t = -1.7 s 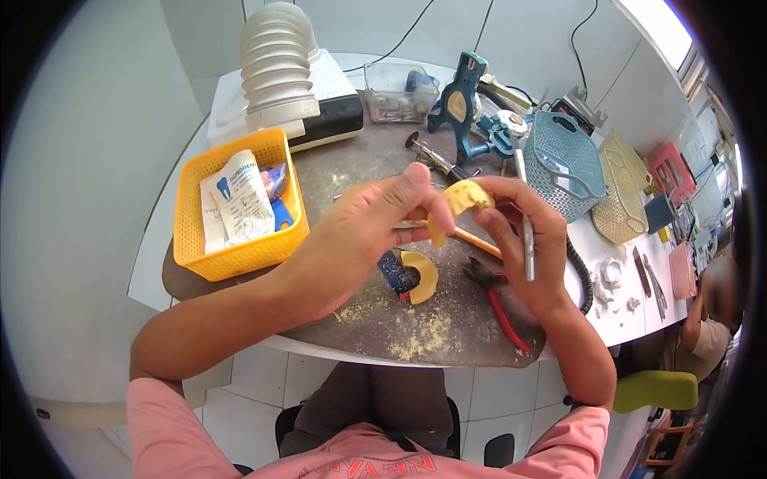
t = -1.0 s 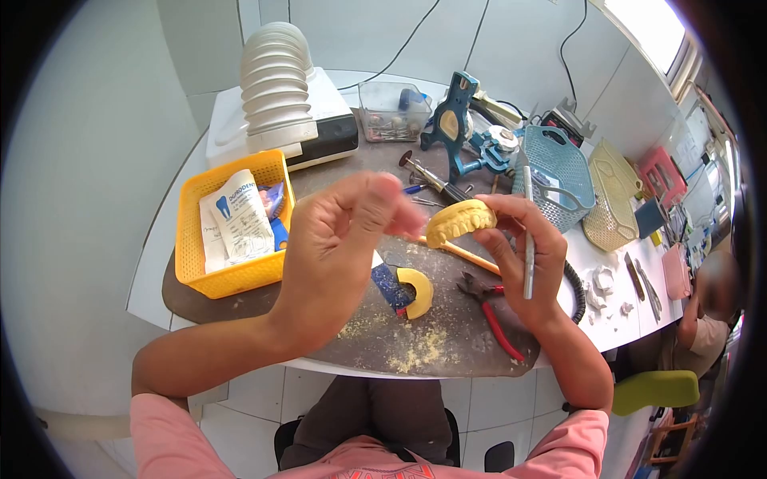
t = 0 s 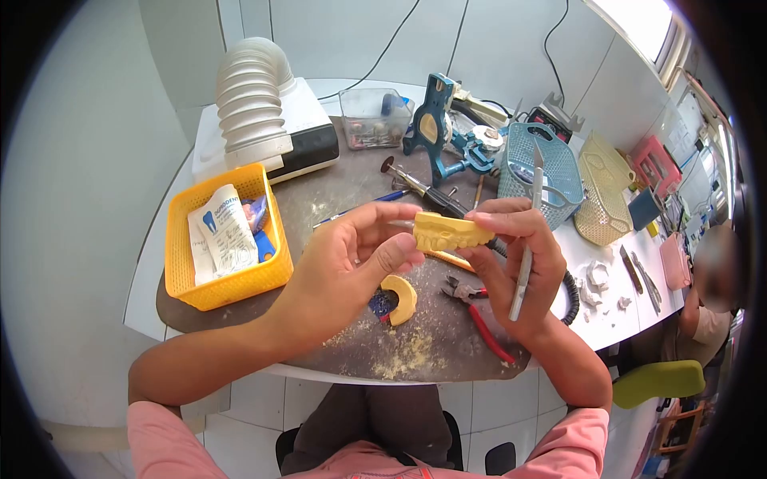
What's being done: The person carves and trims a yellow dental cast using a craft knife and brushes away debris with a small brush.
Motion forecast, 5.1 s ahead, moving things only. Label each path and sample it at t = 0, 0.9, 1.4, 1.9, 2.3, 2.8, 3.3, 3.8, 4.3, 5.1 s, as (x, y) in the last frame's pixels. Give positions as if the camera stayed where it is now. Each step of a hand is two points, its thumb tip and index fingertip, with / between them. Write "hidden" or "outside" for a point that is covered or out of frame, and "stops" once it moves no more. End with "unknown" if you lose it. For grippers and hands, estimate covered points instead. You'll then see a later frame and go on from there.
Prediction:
yellow dental cast with teeth: (451, 232) (402, 227) (414, 225) (431, 246) (426, 243) (425, 231) (343, 352) (314, 345) (318, 351) (312, 357)
silver craft knife: (530, 235) (524, 246) (506, 241) (499, 249) (504, 248) (502, 246) (431, 339) (395, 402) (385, 400) (381, 401)
left hand: (415, 241)/(417, 215) (395, 228)/(405, 192) (403, 227)/(413, 195) (415, 245)/(430, 218) (427, 271)/(426, 209) (422, 256)/(413, 203) (353, 382)/(340, 318) (335, 362)/(313, 318) (337, 371)/(314, 326) (339, 383)/(314, 335)
right hand: (459, 249)/(480, 218) (470, 242)/(476, 235) (442, 252)/(455, 210) (439, 261)/(449, 224) (441, 261)/(452, 230) (433, 257)/(456, 229) (364, 358)/(363, 336) (409, 425)/(391, 365) (357, 378)/(373, 373) (353, 384)/(368, 378)

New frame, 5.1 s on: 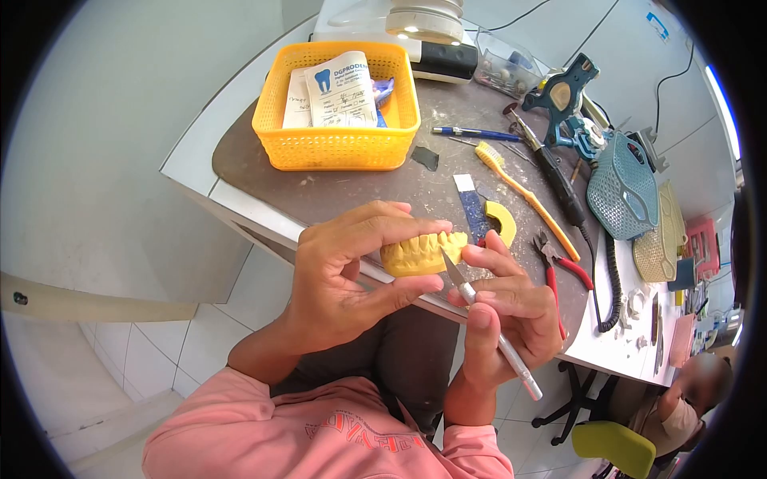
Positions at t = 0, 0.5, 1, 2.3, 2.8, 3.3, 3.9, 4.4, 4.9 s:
yellow dental cast with teeth: (422, 253) (422, 255) (425, 256) (435, 249) (440, 251) (439, 245) (430, 226) (425, 213) (425, 213)
silver craft knife: (490, 325) (493, 327) (504, 331) (481, 333) (489, 340) (501, 348) (562, 226) (536, 351) (579, 266)
yellow toothbrush: (530, 198) (530, 198) (530, 198) (530, 198) (530, 198) (530, 198) (532, 189) (484, 279) (551, 208)
left hand: (441, 294)/(435, 228) (440, 299)/(435, 229) (439, 297)/(434, 231) (438, 283)/(429, 241) (438, 283)/(433, 243) (440, 279)/(431, 238) (436, 261)/(420, 218) (434, 244)/(416, 209) (434, 242)/(416, 207)
right hand: (464, 297)/(485, 295) (467, 298)/(484, 300) (469, 307)/(492, 301) (448, 294)/(468, 299) (455, 297)/(475, 309) (472, 306)/(490, 312) (549, 212)/(547, 201) (513, 327)/(504, 285) (570, 243)/(568, 207)

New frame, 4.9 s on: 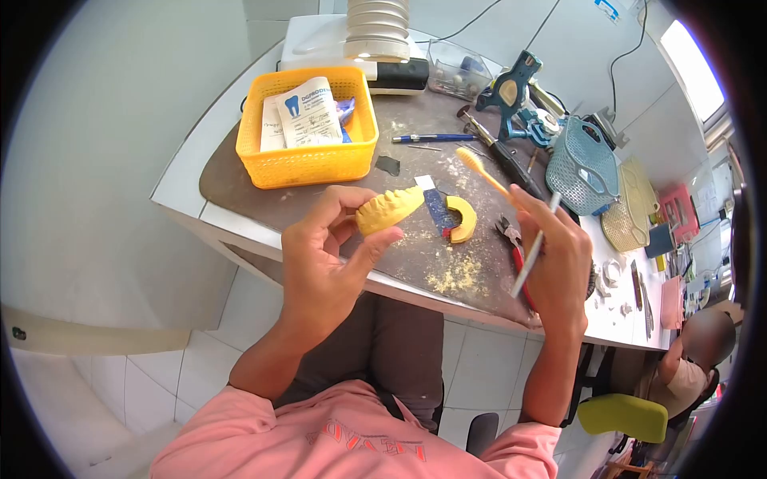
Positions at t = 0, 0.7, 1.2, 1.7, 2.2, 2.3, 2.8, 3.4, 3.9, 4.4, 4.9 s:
yellow dental cast with teeth: (389, 210) (270, 219) (243, 205) (260, 189) (273, 192) (274, 193) (298, 208) (377, 242) (385, 240) (377, 240) (369, 240)
silver craft knife: (538, 239) (414, 335) (338, 289) (359, 294) (353, 284) (357, 287) (383, 308) (449, 239) (455, 239) (459, 241) (493, 287)
left hand: (400, 232)/(381, 205) (243, 236)/(244, 203) (218, 221)/(225, 186) (238, 205)/(245, 166) (256, 204)/(261, 170) (259, 205)/(262, 172) (306, 240)/(276, 197) (368, 265)/(363, 218) (374, 263)/(377, 217) (377, 266)/(374, 221) (380, 268)/(373, 220)
right hand: (527, 221)/(520, 189) (387, 312)/(406, 309) (333, 281)/(334, 273) (344, 283)/(350, 273) (348, 277)/(355, 275) (353, 283)/(361, 282) (377, 303)/(388, 306) (402, 249)/(413, 209) (402, 253)/(417, 218) (424, 243)/(428, 215) (451, 250)/(473, 225)

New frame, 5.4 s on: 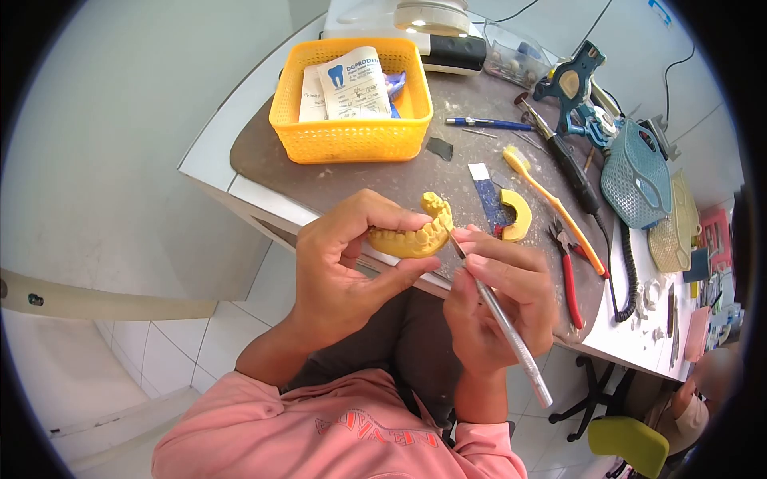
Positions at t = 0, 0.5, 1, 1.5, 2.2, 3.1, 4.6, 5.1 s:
yellow dental cast with teeth: (416, 235) (415, 234) (417, 236) (417, 237) (416, 243) hidden (414, 216) (408, 221)
silver craft knife: (500, 317) (490, 324) (498, 326) (493, 323) (506, 312) (513, 303) (591, 249) (545, 318)
yellow toothbrush: (557, 206) (557, 206) (557, 206) (557, 206) (557, 206) (557, 206) (555, 202) (478, 233)
right hand: (447, 262)/(472, 262) (448, 263)/(467, 260) (447, 265)/(465, 262) (444, 267)/(462, 264) (451, 271)/(470, 261) (451, 277)/(468, 265) (580, 222)/(583, 205) (518, 284)/(511, 234)

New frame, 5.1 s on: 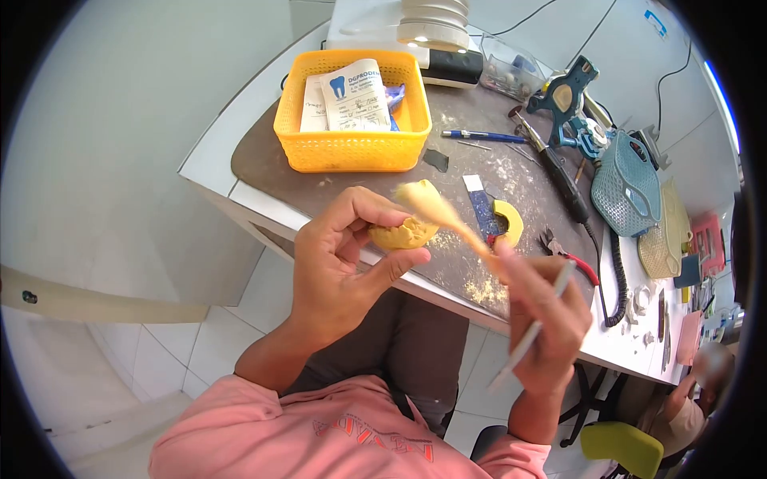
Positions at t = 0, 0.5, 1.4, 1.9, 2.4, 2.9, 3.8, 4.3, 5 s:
yellow dental cast with teeth: (406, 230) (407, 218) (275, 202) (218, 209) (236, 216) (247, 221) (268, 219) (329, 209) (351, 210)
silver craft knife: (536, 321) (542, 314) (490, 342) (384, 283) (414, 304) (360, 269) (378, 269) (452, 299) (428, 294)
yellow toothbrush: (472, 242) (498, 242) (571, 229) stops
left hand: (424, 259)/(403, 224) (418, 248)/(398, 212) (242, 229)/(240, 179) (209, 220)/(205, 189) (223, 230)/(216, 192) (205, 229)/(224, 188) (248, 230)/(243, 184) (316, 223)/(307, 173) (352, 229)/(320, 181)
right hand: (511, 290)/(504, 243) (523, 290)/(518, 249) (476, 302)/(487, 300) (370, 267)/(378, 259) (391, 288)/(395, 275) (350, 259)/(362, 255) (373, 270)/(379, 258) (424, 271)/(446, 240) (385, 249)/(414, 246)

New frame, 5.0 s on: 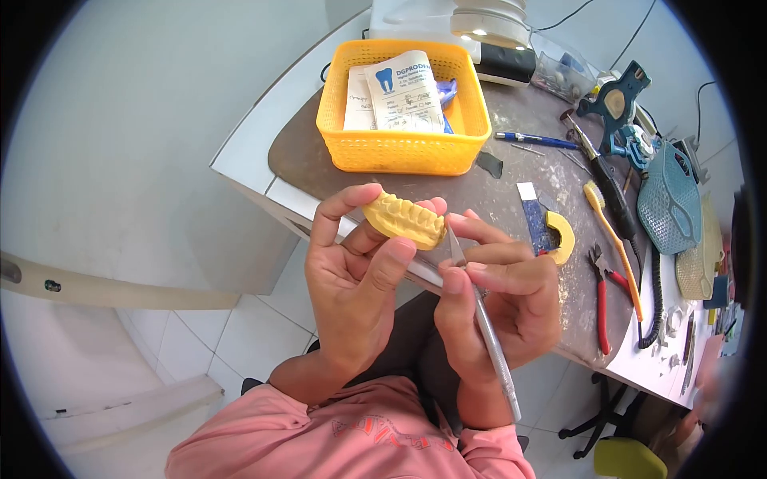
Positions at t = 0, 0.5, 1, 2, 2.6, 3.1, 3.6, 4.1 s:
silver craft knife: (484, 321) (501, 325) (507, 317) (483, 329) (472, 333) (468, 332) (457, 328) (452, 325)
left hand: (406, 244)/(371, 185) (391, 238)/(371, 185) (390, 238)/(374, 181) (402, 245)/(371, 186) (402, 252)/(361, 197) (398, 256)/(356, 199) (386, 251)/(358, 195) (379, 246)/(358, 192)
right hand: (441, 268)/(474, 268) (448, 263)/(487, 252) (451, 261)/(484, 245) (435, 267)/(461, 267) (426, 264)/(457, 263) (428, 264)/(452, 268) (427, 265)/(442, 265) (418, 267)/(437, 266)

